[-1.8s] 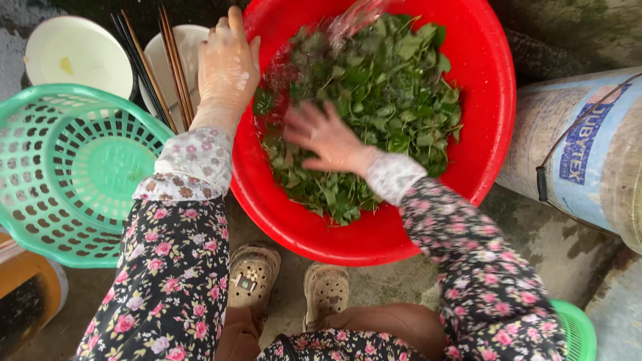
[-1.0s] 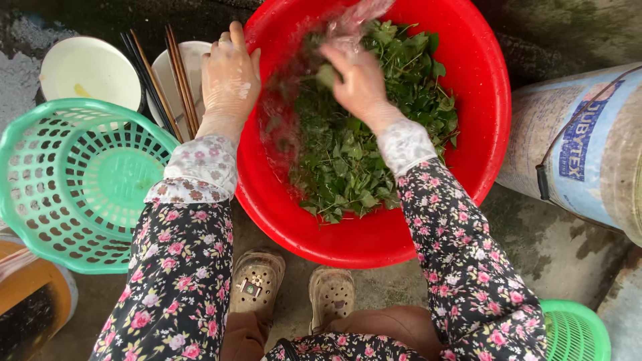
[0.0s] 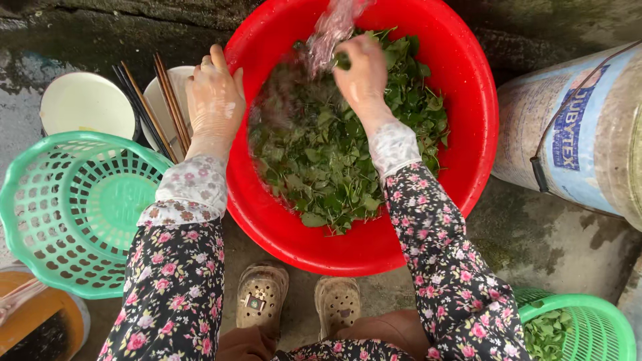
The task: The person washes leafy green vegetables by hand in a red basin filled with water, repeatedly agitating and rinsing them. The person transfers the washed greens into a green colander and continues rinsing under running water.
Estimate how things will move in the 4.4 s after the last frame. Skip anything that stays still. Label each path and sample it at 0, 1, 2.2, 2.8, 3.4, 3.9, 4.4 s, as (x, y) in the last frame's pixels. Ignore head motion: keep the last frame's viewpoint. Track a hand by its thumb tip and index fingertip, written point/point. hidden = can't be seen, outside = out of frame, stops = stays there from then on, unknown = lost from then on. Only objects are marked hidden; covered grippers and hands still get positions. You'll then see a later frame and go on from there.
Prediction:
pile of leafy greens: (343, 135) (344, 135) (349, 139) (341, 144) (334, 152) stops
single green leaf: hidden hidden hidden hidden (320, 110) (304, 71) (310, 70)
right hand: (333, 76)/(340, 55) (324, 121)/(313, 116) unknown

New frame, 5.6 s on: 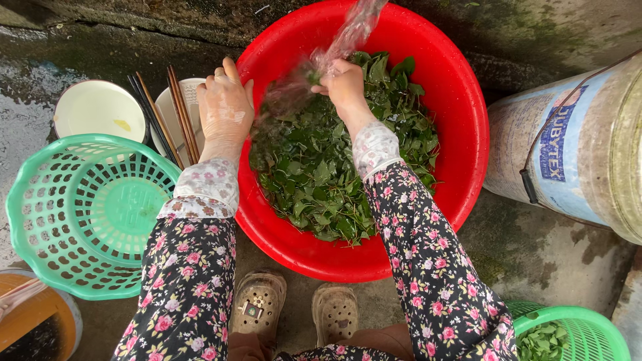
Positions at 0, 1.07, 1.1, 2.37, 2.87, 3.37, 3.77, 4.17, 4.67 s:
right hand: (323, 77)/(320, 64) (319, 75)/(319, 69) (319, 74)/(318, 68) (379, 138)/(394, 103) (317, 166)/(325, 138) (304, 133)/(319, 98) (322, 82)/(314, 85) (342, 86)/(337, 87) (343, 140)/(352, 109)

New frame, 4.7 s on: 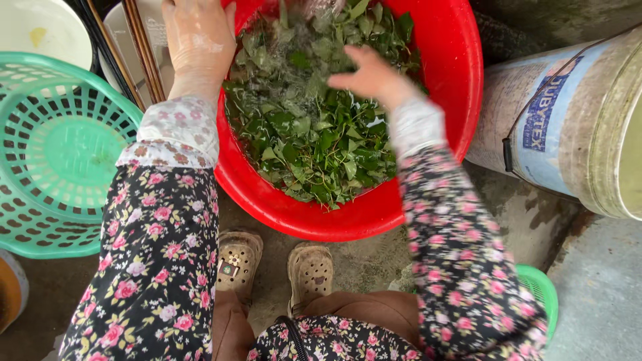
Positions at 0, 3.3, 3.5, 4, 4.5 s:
pile of leafy greens: (316, 108) (329, 110) (321, 107) (338, 89) (314, 78)
left hand: (228, 3)/outside (317, 110)/(310, 42) (282, 161)/(325, 152) (278, 106)/(300, 69) (258, 106)/(272, 51)
right hand: (332, 85)/(345, 50) (334, 135)/(347, 104) (326, 126)/(348, 106) (332, 125)/(337, 97) (339, 122)/(354, 92)

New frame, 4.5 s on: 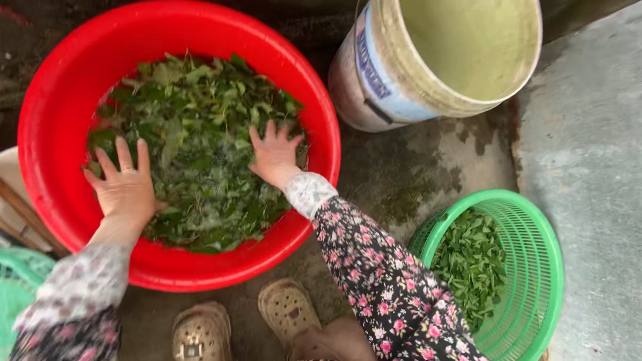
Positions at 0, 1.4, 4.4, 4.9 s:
pile of leafy greens: (199, 150) (237, 146) stops
left hand: (165, 197)/(150, 146) (386, 71)/(379, 12) unknown
right hand: (247, 173)/(248, 140) (429, 79)/(428, 76) (395, 215)/(395, 214) (441, 202)/(455, 191)

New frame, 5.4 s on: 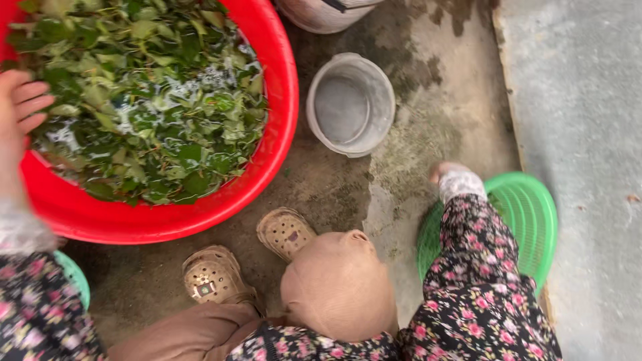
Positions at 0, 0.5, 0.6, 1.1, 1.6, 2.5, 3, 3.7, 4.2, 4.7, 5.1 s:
pile of leafy greens: (145, 98) (145, 98) (145, 98) (137, 85) (148, 103) (126, 118) (142, 101) (136, 108) (133, 98) (141, 95) (125, 109)
bright green colander with small leaves: (497, 236) (317, 301) (317, 301) hidden hidden hidden hidden hidden hidden hidden hidden
left hand: (12, 88)/(20, 75) (37, 66)/(36, 65) (46, 79)/(32, 73) (134, 176)/(125, 132) (111, 119)/(54, 93) (104, 173)/(90, 123) (106, 146)/(59, 114) (92, 135)/(70, 116) (172, 175)/(148, 160) (151, 166)/(124, 131) (80, 132)/outside
right hand: (403, 146)/(411, 150) (437, 137)/(453, 149) (436, 101)/(445, 104) (205, 138)/(163, 128) (146, 91)/(152, 72) (150, 83)/(137, 43) (186, 115)/(162, 77) (191, 151)/(129, 125) (180, 138)/(144, 110) (201, 184)/(159, 150) (160, 117)/(103, 66)

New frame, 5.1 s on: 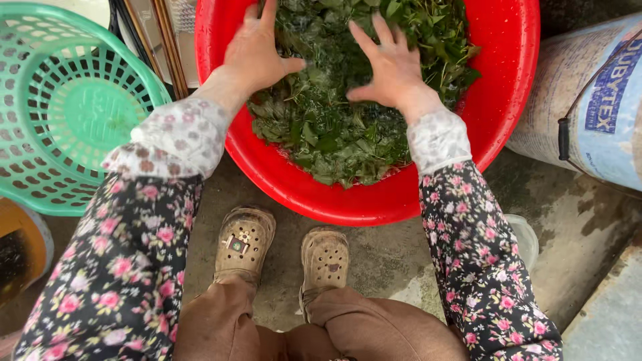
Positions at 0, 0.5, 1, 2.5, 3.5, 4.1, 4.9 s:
handful of leafy greens: hidden hidden (327, 116) (150, 53) (105, 136) stops
left hand: (304, 69)/outside (295, 93)/(267, 18) (318, 145)/(318, 85) (57, 103)/(48, 77) unknown
right hand: (351, 104)/(354, 41) (382, 161)/(384, 88) (336, 132)/(340, 90) (121, 64)/(90, 21) (348, 76)/(360, 41) (377, 114)/(375, 87) (300, 86)/(295, 60)

